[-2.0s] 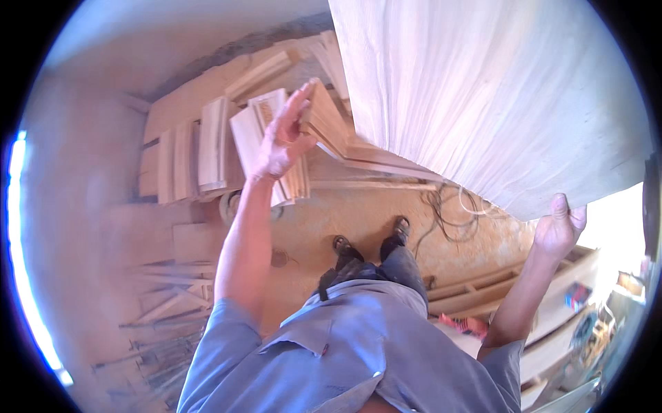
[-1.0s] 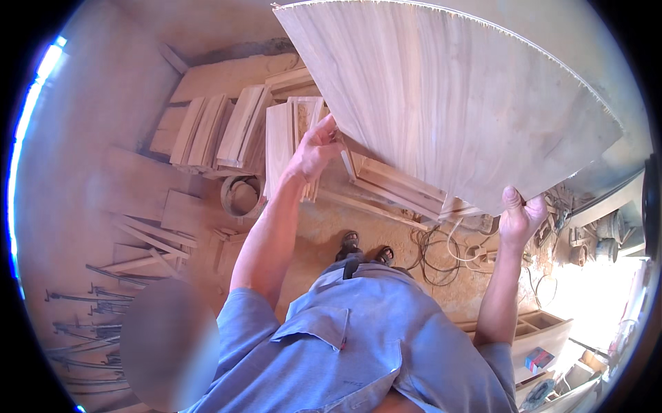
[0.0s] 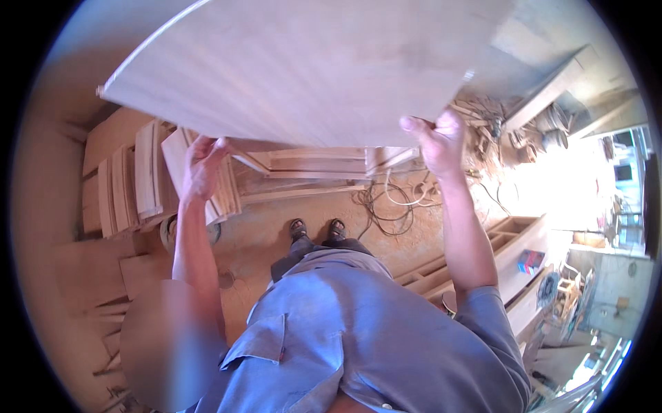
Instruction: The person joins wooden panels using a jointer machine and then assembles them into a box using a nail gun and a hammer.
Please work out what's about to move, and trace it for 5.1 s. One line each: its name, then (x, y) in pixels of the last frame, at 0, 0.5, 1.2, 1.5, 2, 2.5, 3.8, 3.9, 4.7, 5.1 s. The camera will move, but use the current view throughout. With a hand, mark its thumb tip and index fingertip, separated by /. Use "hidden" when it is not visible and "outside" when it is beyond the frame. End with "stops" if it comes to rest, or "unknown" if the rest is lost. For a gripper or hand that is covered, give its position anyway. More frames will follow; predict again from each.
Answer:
thin plywood panel: (316, 72) (314, 82) (319, 81) (315, 94) (312, 121) (311, 139) (327, 153) (327, 153) (337, 154) (332, 159)
three-sided wooden drawer frame: (316, 163) (316, 163) (316, 163) (316, 163) (316, 163) (316, 163) (329, 170) (329, 170) (326, 180) (326, 180)
left hand: (224, 139)/(227, 135) (212, 133)/(214, 122) (213, 126)/(215, 112) (220, 135)/(222, 122) (227, 138)/(231, 123) (224, 130)/(224, 112) (305, 148)/(306, 142) (306, 149)/(307, 144) (308, 153)/(313, 145) (311, 138)/(316, 116)
right hand: (401, 120)/(405, 105) (402, 119)/(406, 105) (411, 129)/(415, 124) (437, 121)/(443, 109) (429, 110)/(433, 101) (404, 133)/(412, 126) (382, 161)/(386, 140) (381, 161)/(384, 139) (394, 101)/(408, 80) (342, 103)/(349, 106)

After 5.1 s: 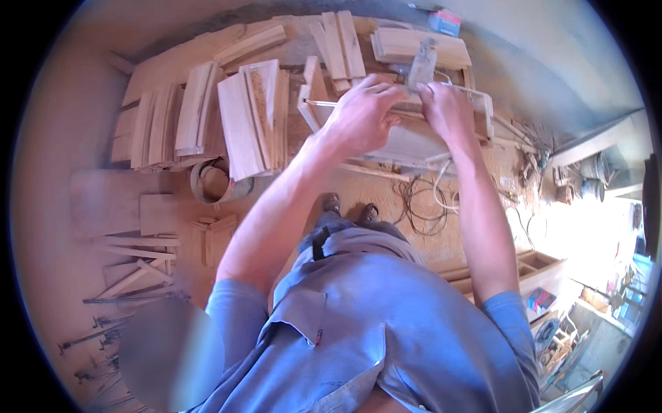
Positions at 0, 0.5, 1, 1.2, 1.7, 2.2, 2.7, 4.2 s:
thin plywood panel: (403, 139) (393, 138) (391, 137) (387, 135) (379, 132) (401, 139) (412, 141) (387, 134)
three-sided wooden drawer frame: (393, 160) (383, 156) (392, 152) (391, 152) (377, 148) (388, 155) (400, 148) (383, 162)
grooved wooden board: (239, 126) (239, 126) (239, 126) (239, 126) (239, 126) (239, 126) (239, 115) (376, 105)
left hand: (389, 112)/(401, 91) (344, 111)/(310, 91) (315, 102)/(310, 95) (306, 103)/(305, 95) (305, 102)/(296, 93) (295, 127)/(272, 109) (247, 119)/(223, 116) (390, 133)/(348, 70)
right hand: (425, 88)/(430, 93) (500, 136)/(492, 122) (469, 142)/(473, 129) (469, 142)/(473, 129) (466, 136)/(472, 121) (486, 142)/(482, 134) (490, 140)/(485, 131) (475, 94)/(471, 86)

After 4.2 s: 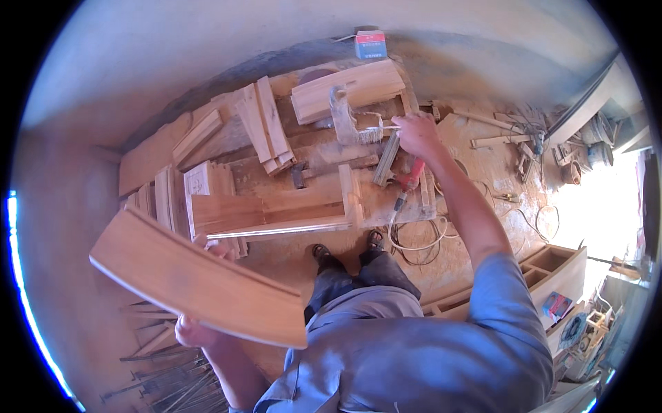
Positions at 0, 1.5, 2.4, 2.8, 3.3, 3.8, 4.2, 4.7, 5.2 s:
grooved wooden board: (197, 279) (216, 262) (223, 302) (212, 305) (206, 312) (208, 320) (198, 320) (188, 298) (196, 311)
flat glue spreader stick: (388, 128) (397, 131) (242, 246) (210, 310) (222, 306) (205, 283) (214, 337) (213, 315) (203, 326)
left hand: (185, 318)/(189, 240) (218, 305)/(226, 227) (228, 342)/(226, 281) (224, 341)/(208, 281) (216, 346)/(206, 290) (221, 353)/(200, 304) (209, 350)/(194, 301) (170, 320)/(176, 299) (182, 334)/(188, 310)
right hand: (404, 129)/(398, 120) (425, 156)/(413, 142) (304, 265)/(266, 245) (271, 325)/(221, 325) (278, 321)/(242, 317) (251, 290)/(220, 281) (249, 339)/(224, 333) (250, 326)/(232, 319) (237, 323)/(215, 328)

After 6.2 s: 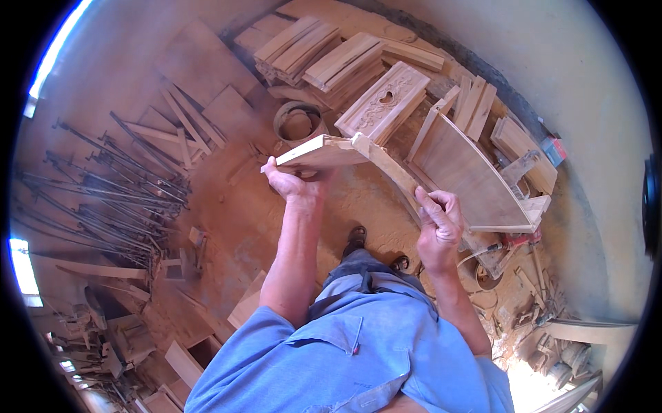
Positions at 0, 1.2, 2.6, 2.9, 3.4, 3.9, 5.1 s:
three-sided wooden drawer frame: (450, 191) (450, 191) (450, 191) (450, 191) (450, 191) (450, 191) (509, 222)
grooved wooden board: (321, 153) (318, 141) (465, 142) (476, 156) (501, 152) (507, 166) (502, 169)
flat glue spreader stick: (391, 170) (349, 164) (538, 199) (544, 204) stops
left hand: (271, 162)/(298, 145) (274, 140)/(301, 127) (442, 83)/(462, 63) (450, 58)/(471, 67) (493, 149)/(470, 125) (483, 172)/(512, 168) (496, 195)/(522, 189)
right hand: (419, 207)/(417, 190) (382, 202)/(374, 182) (546, 198)/(549, 185) (526, 248)/(529, 232) (503, 183)/(492, 171) (507, 191)/(497, 178) (515, 227)/(538, 228)

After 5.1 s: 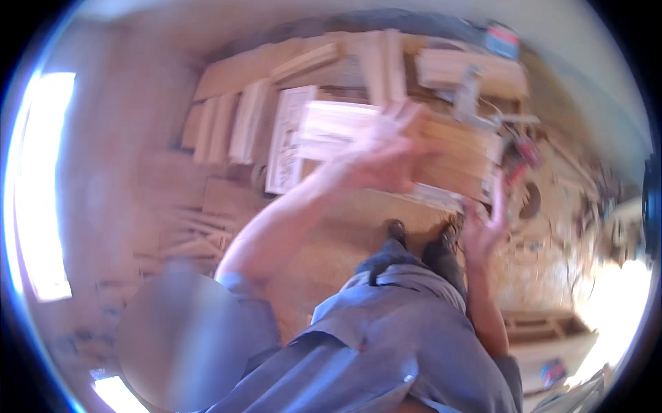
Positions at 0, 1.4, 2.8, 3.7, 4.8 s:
three-sided wooden drawer frame: (455, 191) (462, 189) (462, 176) (464, 166) (469, 164)
grooved wooden board: (398, 147) (390, 151) (423, 144) stops
red pneumatic nail gun: (519, 158) (519, 158) (519, 208) (516, 204) (514, 202)
left hand: (411, 179)/(442, 148) (463, 193)/(495, 141) (463, 193)/(497, 136) stops
right hand: (464, 195)/(501, 172) (487, 196)/(486, 186) (514, 238)/(511, 220) (508, 238)/(503, 218) (505, 240)/(501, 215)

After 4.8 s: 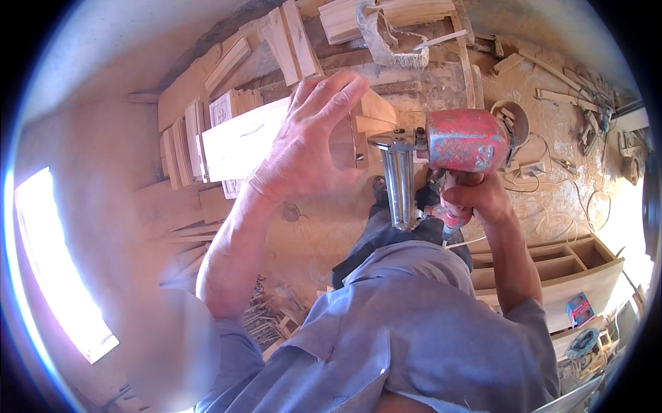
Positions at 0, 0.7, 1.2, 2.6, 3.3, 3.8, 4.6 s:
thin plywood panel: (329, 185) (329, 185) (329, 185) (329, 185) (329, 185) (284, 177) hidden
three-sided wooden drawer frame: (372, 122) (372, 123) (369, 126) (368, 124) (311, 164) (294, 172) (349, 140)
grooved wooden board: (271, 137) (269, 140) (271, 140) (269, 143) (300, 125) (286, 134) (245, 145)
red pneumatic nail gun: (450, 151) (462, 157) (468, 139) (465, 110) (442, 99) (440, 105) (437, 113)
left hand: (352, 162)/(365, 81) (353, 164)/(365, 81) (338, 113)/(319, 77) (350, 109)/(331, 81) (187, 163)/(199, 149) (201, 123)/(228, 110) (320, 85)/(328, 84)
right hand: (448, 200)/(439, 169) (453, 200)/(448, 172) (458, 180)/(450, 154) (458, 149)/(454, 130) (439, 122)/(444, 97) (391, 148)/(408, 119) (404, 148)/(395, 134)

